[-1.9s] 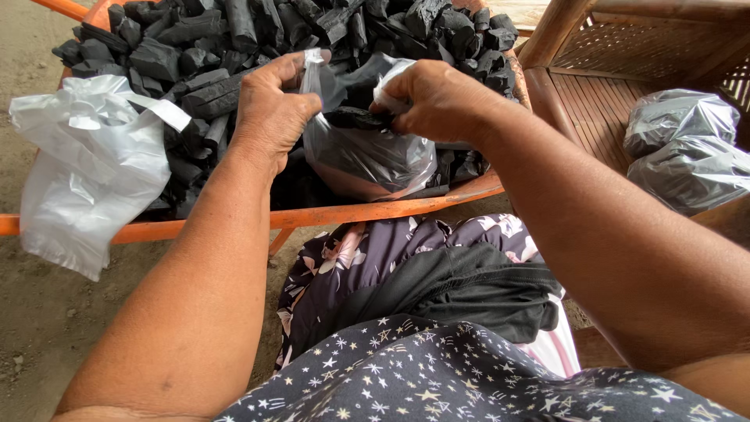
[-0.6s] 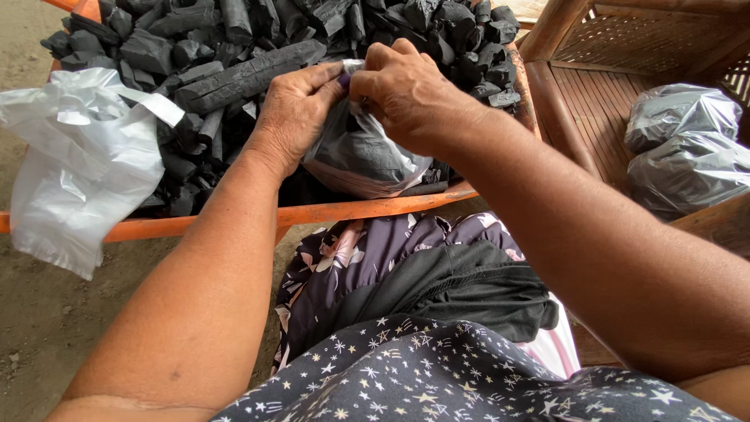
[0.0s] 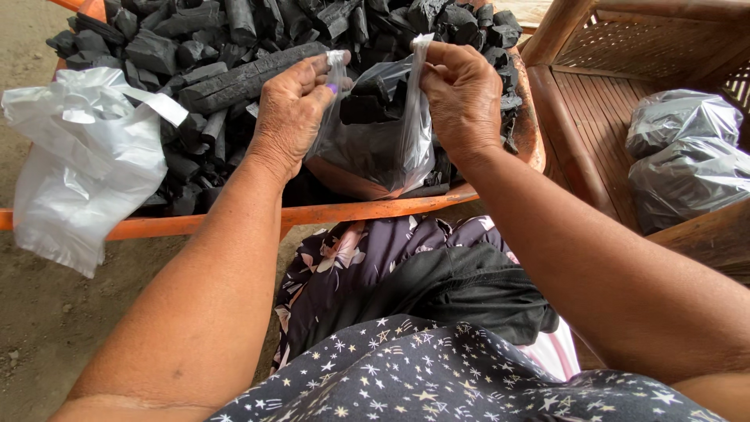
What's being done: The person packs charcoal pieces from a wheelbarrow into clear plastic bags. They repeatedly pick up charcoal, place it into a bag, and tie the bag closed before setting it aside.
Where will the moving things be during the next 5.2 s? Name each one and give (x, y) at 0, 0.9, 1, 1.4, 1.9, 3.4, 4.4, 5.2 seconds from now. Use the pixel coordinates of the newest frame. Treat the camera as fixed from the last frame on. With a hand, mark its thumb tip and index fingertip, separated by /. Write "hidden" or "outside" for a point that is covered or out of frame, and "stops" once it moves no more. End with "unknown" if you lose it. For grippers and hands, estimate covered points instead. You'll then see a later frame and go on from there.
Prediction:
clear plastic bag full of charcoal: (373, 135) (372, 137) (373, 135) (367, 139) (362, 140) (367, 148) (371, 154) (370, 162)
left hand: (332, 90)/(346, 53) (334, 94)/(342, 63) (334, 89)/(339, 62) (337, 93)/(339, 64) (340, 97)/(340, 67) (343, 95)/(345, 79) (350, 92)/(353, 94) (363, 107)/(371, 99)
right hand: (420, 71)/(415, 52) (417, 96)/(398, 58) (414, 94)/(397, 50) (393, 105)/(397, 43) (399, 115)/(386, 68) (384, 91)/(367, 72) (370, 103)/(381, 65) (368, 125)/(388, 79)

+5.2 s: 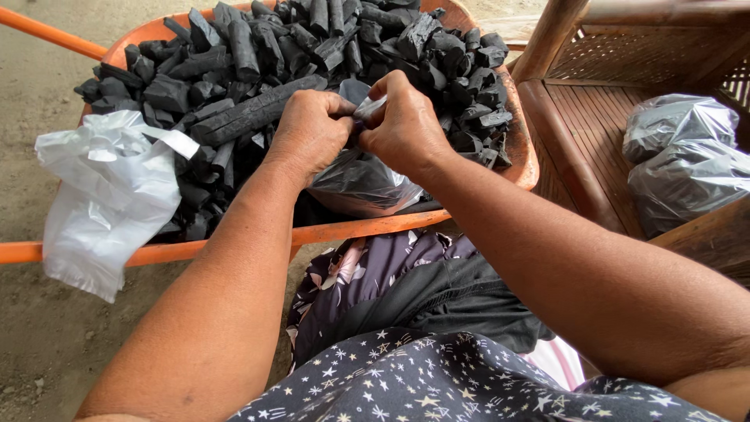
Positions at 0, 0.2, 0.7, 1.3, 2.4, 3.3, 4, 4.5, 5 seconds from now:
clear plastic bag full of charcoal: (366, 173) (367, 177) (390, 148) (497, 80) (605, 80) (594, 76) (614, 63) stops
left hand: (354, 123)/(362, 114) (360, 122)/(363, 113) (364, 85)/(367, 71) (426, 53)/(433, 40) (503, 80)/(511, 77) (505, 84)/(514, 81) (464, 119)/(470, 113) (389, 206)/(393, 193) (276, 145)/(282, 142)
right hand: (361, 139)/(376, 95) (357, 136)/(376, 98) (402, 70)/(416, 33) outside (648, 36)/(647, 29) (626, 57)/(634, 29) (497, 75)/(499, 38) (426, 174)/(414, 151) (407, 182)/(389, 157)

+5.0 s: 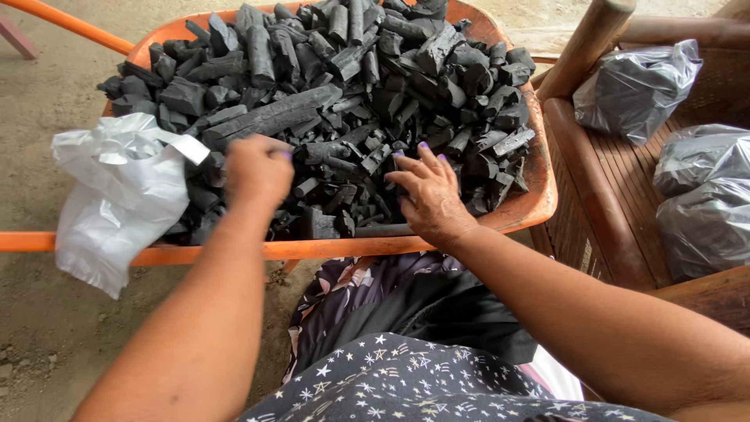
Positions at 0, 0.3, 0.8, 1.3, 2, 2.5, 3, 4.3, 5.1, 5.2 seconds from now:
bundle of empty plastic bags: (121, 193) (141, 172) (129, 170) (172, 158) (179, 169) (200, 171) (250, 187) (162, 128) (182, 182) (182, 182)
single clear plastic bag: hidden hidden hidden hidden hidden hidden hidden (367, 178) (298, 108) (312, 121)
left hand: (280, 156)/(285, 153) (132, 204)/(105, 190) (178, 219)/(147, 217) (230, 156)/(212, 159) (241, 139)/(238, 147) (218, 111)/(208, 133) (240, 156)/(159, 122) (226, 132)/(237, 154) (342, 154)/(340, 156) (348, 157)/(343, 158)
right hand: (407, 201)/(390, 174) (381, 206)/(357, 183) (354, 197)/(335, 173) (307, 197)/(297, 167) (296, 164)/(306, 169) (285, 192)/(319, 109) (312, 191)/(303, 187) (366, 128)/(364, 152) (411, 145)/(376, 173) (401, 150)/(388, 166)

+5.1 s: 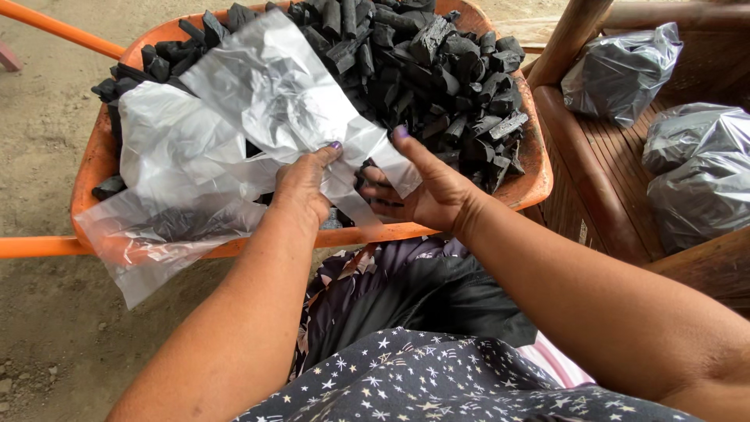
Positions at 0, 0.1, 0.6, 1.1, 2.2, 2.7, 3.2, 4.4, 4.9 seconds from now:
bundle of empty plastic bags: (176, 182) (176, 182) (176, 182) (176, 182) (176, 182) (176, 182) (176, 182) (133, 150) (146, 175)
single clear plastic bag: (293, 100) (308, 112) (334, 140) (350, 157) (378, 180) (357, 165) (384, 203) (352, 169) (354, 163)
left hand: (338, 144)/(336, 147) (345, 148)/(340, 149) (366, 162)/(353, 165) (367, 156)/(343, 154) (368, 121)/(361, 120) (471, 176)/(432, 138) (451, 142)/(424, 127) (102, 172)/(77, 174) (363, 186)/(376, 169)
right hand: (408, 132)/(374, 162) (397, 138)/(385, 154) (393, 167)/(386, 176) (394, 155)/(395, 174) (421, 178)/(424, 158) (408, 203)/(409, 191) (408, 207)/(412, 206) (398, 172)/(406, 167) (406, 161)/(404, 156)

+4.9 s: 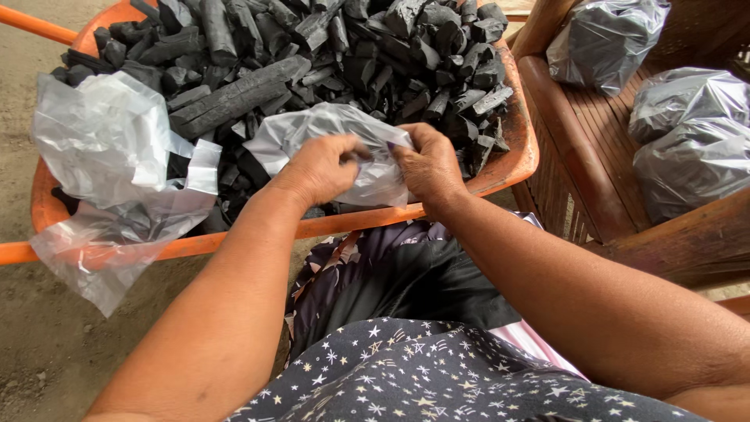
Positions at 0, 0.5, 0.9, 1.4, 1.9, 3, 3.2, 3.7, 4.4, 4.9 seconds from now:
single clear plastic bag: (340, 147) (354, 187) (298, 161) (321, 156) (363, 170) (359, 179) (380, 195) (338, 154) (329, 151) (348, 173)
long charcoal stick: hidden hidden hidden hidden hidden hidden hidden hidden (433, 138) (384, 72)
handful of charcoal chunks: (492, 100) (492, 100) (492, 100) (487, 103) (369, 67) hidden hidden hidden hidden hidden
left hand: (350, 169)/(363, 152) (384, 131)/(389, 126) (470, 141)/(494, 93) (457, 130)/(477, 103) (349, 80)/(357, 55) (361, 107)/(363, 107) (427, 122)/(414, 109) (443, 157)/(416, 89) (432, 115)/(421, 100) (323, 99)/(334, 86)
right hand: (393, 142)/(390, 136) (393, 191)/(384, 184) (406, 210)/(386, 203) (399, 196)/(393, 192) (397, 143)/(393, 156) (402, 170)/(400, 163) (388, 181)/(390, 171) (390, 178)/(389, 181) (391, 176)/(390, 168) (405, 145)/(404, 146)

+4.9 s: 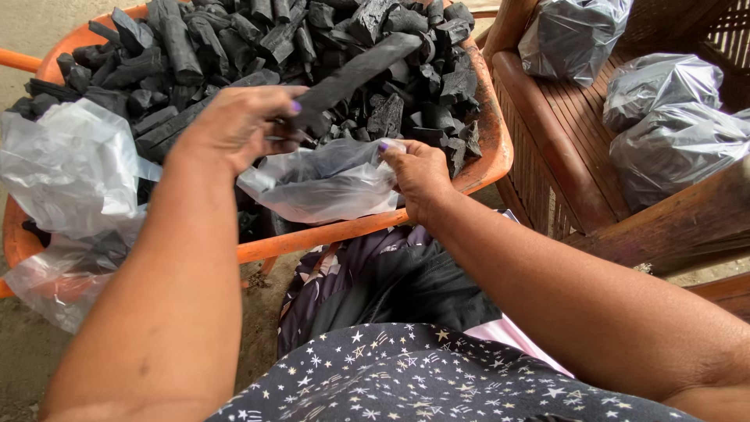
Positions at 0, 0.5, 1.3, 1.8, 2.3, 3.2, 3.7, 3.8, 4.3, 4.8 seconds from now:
single clear plastic bag: (322, 182) (320, 187) (321, 190) (321, 190) (321, 190) (321, 190) (351, 199) (358, 203) (383, 216) (374, 206)
long charcoal stick: (352, 77) (288, 166) (318, 168) (304, 134) (311, 130) (289, 112) (278, 140) stops
left hand: (293, 110)/(304, 96) (260, 163)/(266, 141) (258, 157)/(269, 139) (293, 151)/(284, 134) (311, 142)/(297, 126) (273, 135)/(257, 124) (330, 111)/(335, 100) (363, 117)/(365, 104) (421, 180)/(446, 135) (417, 125)/(419, 108)
right hand: (384, 147)/(382, 147) (374, 130)/(370, 136) (370, 169)/(361, 131) (323, 142)/(325, 114) (325, 139)/(332, 122) (360, 158)/(393, 85) (383, 195)/(376, 174) (384, 195)/(378, 174) (387, 214)/(377, 192) (387, 202)/(377, 181)

